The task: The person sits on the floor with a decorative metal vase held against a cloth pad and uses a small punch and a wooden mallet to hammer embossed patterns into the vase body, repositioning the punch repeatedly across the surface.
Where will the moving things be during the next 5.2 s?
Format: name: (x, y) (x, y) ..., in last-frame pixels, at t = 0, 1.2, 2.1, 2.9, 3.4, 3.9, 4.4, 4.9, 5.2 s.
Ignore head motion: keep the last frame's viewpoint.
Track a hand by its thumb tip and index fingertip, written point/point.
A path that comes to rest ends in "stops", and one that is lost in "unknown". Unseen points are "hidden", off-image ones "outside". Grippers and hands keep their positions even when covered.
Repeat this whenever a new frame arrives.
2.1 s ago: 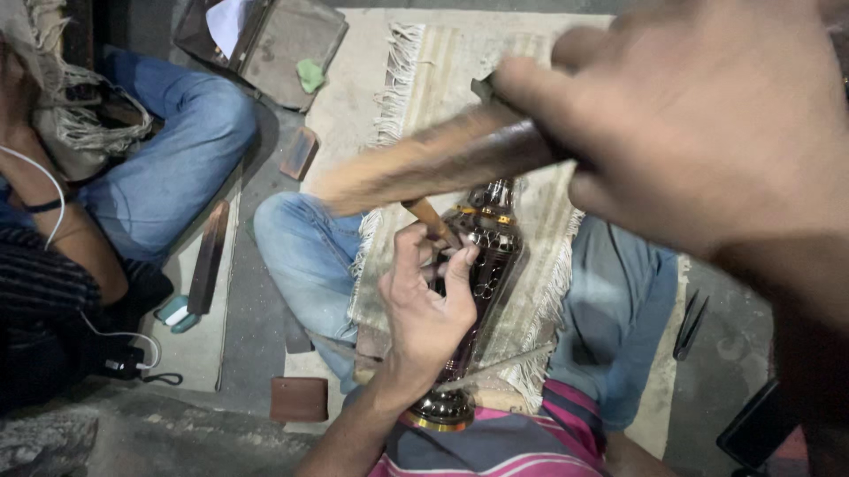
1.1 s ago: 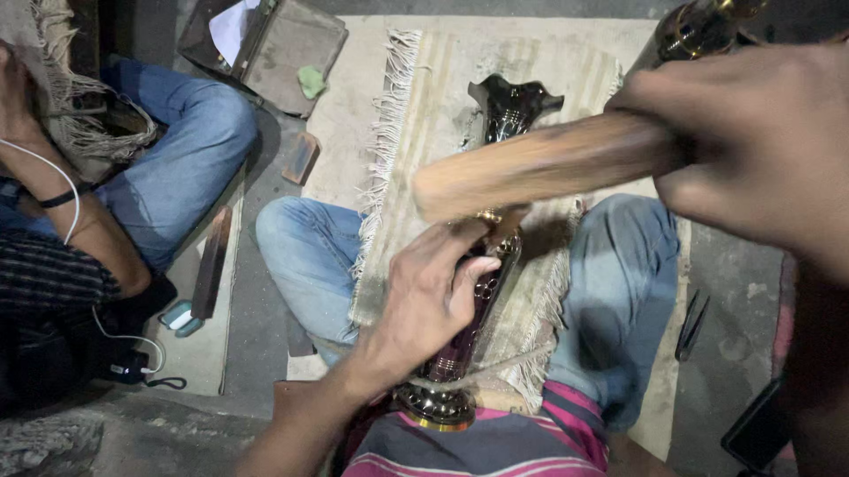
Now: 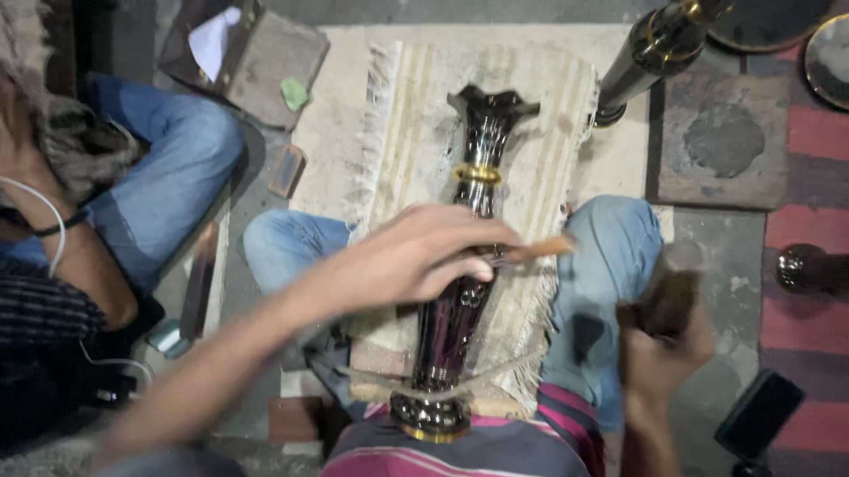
wooden mallet stick: (670, 294) (497, 127) (490, 155) (592, 166) (741, 280) (649, 319) (608, 194) (532, 144) (528, 161)
small wooden-handled punch: (528, 252) (445, 229) (419, 244) (483, 243) (538, 289) (521, 281) (459, 231) (470, 233) (454, 231)
left hand: (493, 278)/(522, 246) (455, 263)/(445, 234) (453, 267)/(428, 253) (471, 273)/(469, 242) (484, 301)/(517, 278) (485, 286)/(526, 274) (462, 267)/(457, 226) (464, 264)/(461, 237) (457, 264)/(453, 241)
right hand: (626, 304)/(656, 301) (583, 156)/(560, 103) (569, 161)/(518, 106) (649, 190)/(623, 136) (629, 278)/(661, 276) (609, 297)/(649, 288) (631, 234)/(639, 188) (599, 182)/(566, 118) (589, 178)/(570, 137)

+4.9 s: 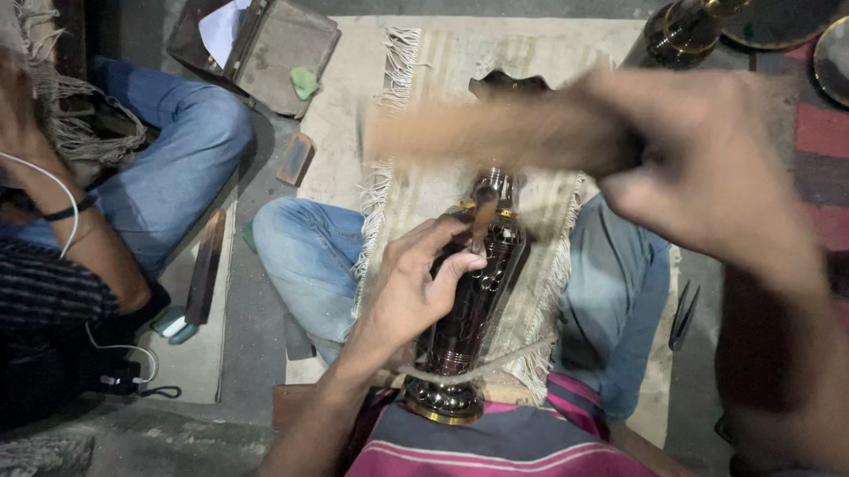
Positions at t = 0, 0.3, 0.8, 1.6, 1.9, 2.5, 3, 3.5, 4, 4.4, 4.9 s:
wooden mallet stick: (550, 133) (545, 150) (516, 151) (543, 160) (495, 150) (519, 109) (611, 196) (728, 344) (654, 271) (627, 177) (472, 144)
small wooden-handled punch: (482, 223) (466, 220) (431, 237) (428, 248) (426, 249) (449, 239) (515, 244) (552, 306) (487, 231) (443, 235) (435, 244)
left hand: (475, 254)/(473, 227) (468, 253)/(464, 230) (458, 260)/(441, 241) (464, 268)/(434, 248) (459, 267)/(435, 256) (466, 265)/(452, 239) (491, 272)/(496, 241) (494, 303)/(537, 290) (473, 267)/(480, 227) (463, 264)/(452, 236) (458, 269)/(443, 251)
right hand: (616, 172)/(586, 107) (605, 168)/(589, 126) (558, 162)/(511, 107) (601, 183)/(541, 92) (569, 164)/(524, 80) (604, 151)/(600, 91) (658, 220)/(656, 175) (627, 316)/(651, 321) (613, 312)/(640, 290) (639, 223)/(663, 168) (565, 163)/(521, 98)

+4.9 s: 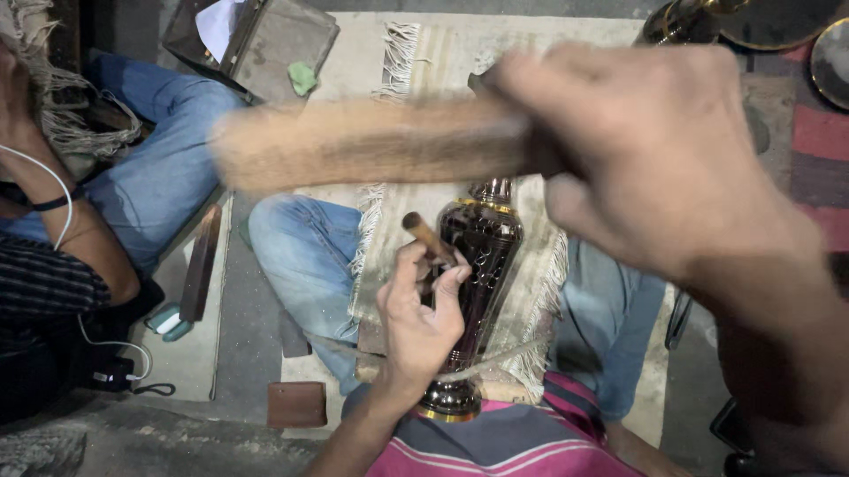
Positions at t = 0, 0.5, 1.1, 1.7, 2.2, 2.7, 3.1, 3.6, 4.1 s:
wooden mallet stick: (471, 139) (546, 170) (562, 194) (579, 183) (686, 233) (614, 325) (545, 225) (500, 179) (695, 239)
small wooden-handled punch: (432, 241) (432, 256) (429, 265) (465, 257) (525, 253) (548, 315) (398, 111) (381, 135) (544, 277)
left hand: (456, 267)/(441, 249) (465, 274)/(440, 260) (459, 276)/(434, 262) (471, 270)/(464, 257) (493, 284)/(508, 249) (487, 303)/(537, 297) (441, 148)/(424, 126) (425, 146)/(402, 133) (498, 290)/(535, 263)
right hand: (565, 160)/(521, 93) (613, 208)/(571, 121) (578, 192)/(553, 137) (641, 206)/(628, 155) (629, 248)/(647, 229) (596, 299)/(615, 302) (516, 291)/(543, 234) (481, 245)/(519, 215) (587, 285)/(608, 260)

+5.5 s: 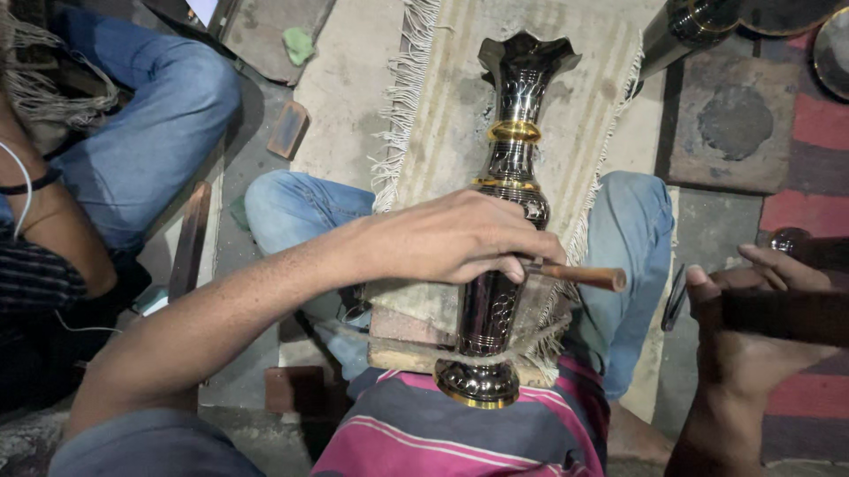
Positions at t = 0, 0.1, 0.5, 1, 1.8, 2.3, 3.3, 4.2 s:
wooden mallet stick: (789, 315) (788, 297) (776, 308) (794, 175) (428, 129) (454, 138) (750, 306) (678, 330)
small wooden-handled punch: (570, 273) (572, 279) (565, 281) (494, 223) (438, 231) (447, 229) (544, 291) (571, 303)
left hand: (518, 275)/(557, 259) (521, 279)/(558, 266) (515, 278)/(557, 265) (492, 250)/(496, 217) (477, 252)/(456, 243) (474, 256)/(457, 238) (494, 289)/(528, 273) (516, 286)/(562, 282)
right hand: (697, 275)/(762, 262) (703, 272)/(759, 259) (672, 271)/(717, 248) (678, 230)/(712, 184) (525, 156)/(504, 77) (535, 161)/(505, 93) (658, 283)/(672, 259) (643, 282)/(678, 282)

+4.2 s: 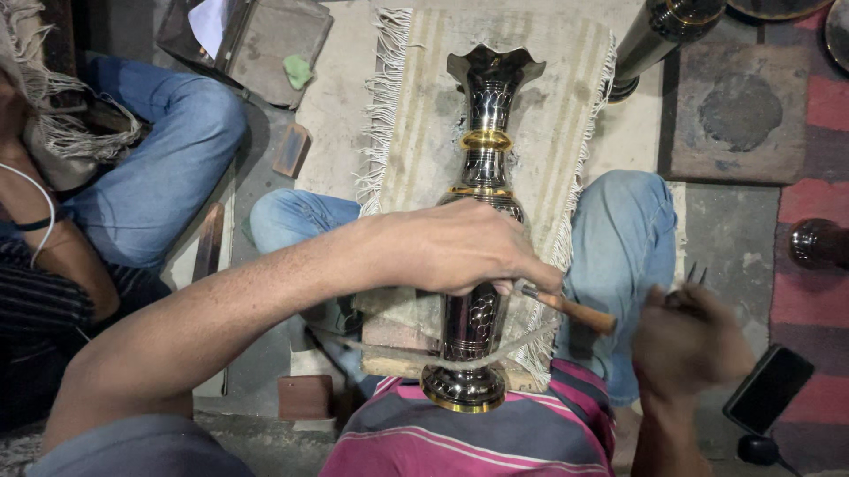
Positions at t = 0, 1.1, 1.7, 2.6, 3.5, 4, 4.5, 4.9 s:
wooden mallet stick: (690, 331) (636, 185) (592, 176) (475, 157) (620, 243) (710, 296) (737, 325) (677, 235)
small wooden-handled punch: (564, 306) (517, 233) (451, 234) (437, 241) (530, 266) (555, 276) (551, 295) (529, 249)
left hand: (509, 291)/(554, 284) (485, 264)/(494, 233) (470, 260)/(458, 236) (464, 263)/(440, 243) (491, 288)/(513, 258) (498, 283)/(547, 258) (495, 287)/(537, 275) (485, 272)/(511, 240)
right hand: (651, 283)/(686, 281) (675, 234)/(668, 179) (641, 209)/(623, 157) (556, 162)/(523, 120) (639, 261)/(650, 244) (586, 288)/(612, 269) (626, 286)/(660, 280) (642, 248)/(664, 217)

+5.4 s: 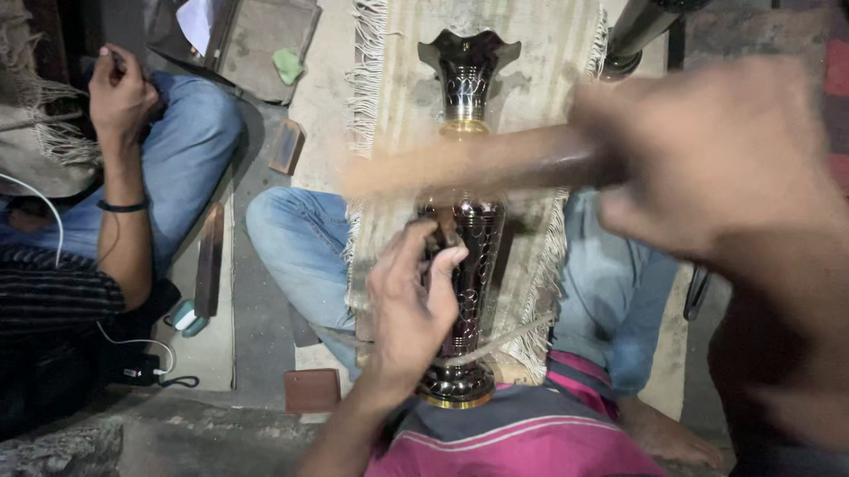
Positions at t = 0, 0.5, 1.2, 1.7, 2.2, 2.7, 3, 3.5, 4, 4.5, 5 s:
wooden mallet stick: (544, 156) (504, 160) (357, 164) (565, 171) (692, 245) (652, 227) (769, 308) (648, 196) (479, 121) (508, 171) (464, 178)
small wooden-handled punch: (448, 228) (427, 232) (420, 239) (477, 227) (484, 202) (551, 255) (554, 270) (524, 221) (434, 214) (433, 237) hidden
left hand: (448, 248)/(440, 224) (450, 253)/(426, 234) (454, 256)/(426, 243) (462, 258)/(461, 222) (469, 247)/(469, 201) (485, 261)/(531, 242) (474, 258)/(542, 248) (480, 254)/(494, 221) (450, 242)/(439, 231) (448, 245)/(431, 233) (446, 253)/(424, 232)
right hand: (620, 183)/(616, 128) (599, 177)/(580, 118) (516, 158)/(473, 71) (627, 189)/(636, 144) (593, 268)/(623, 246) (626, 246)/(658, 243) (639, 264)/(683, 257) (668, 231)/(685, 214) (601, 166)/(598, 102) (605, 193)/(579, 117) (535, 221)/(495, 101)

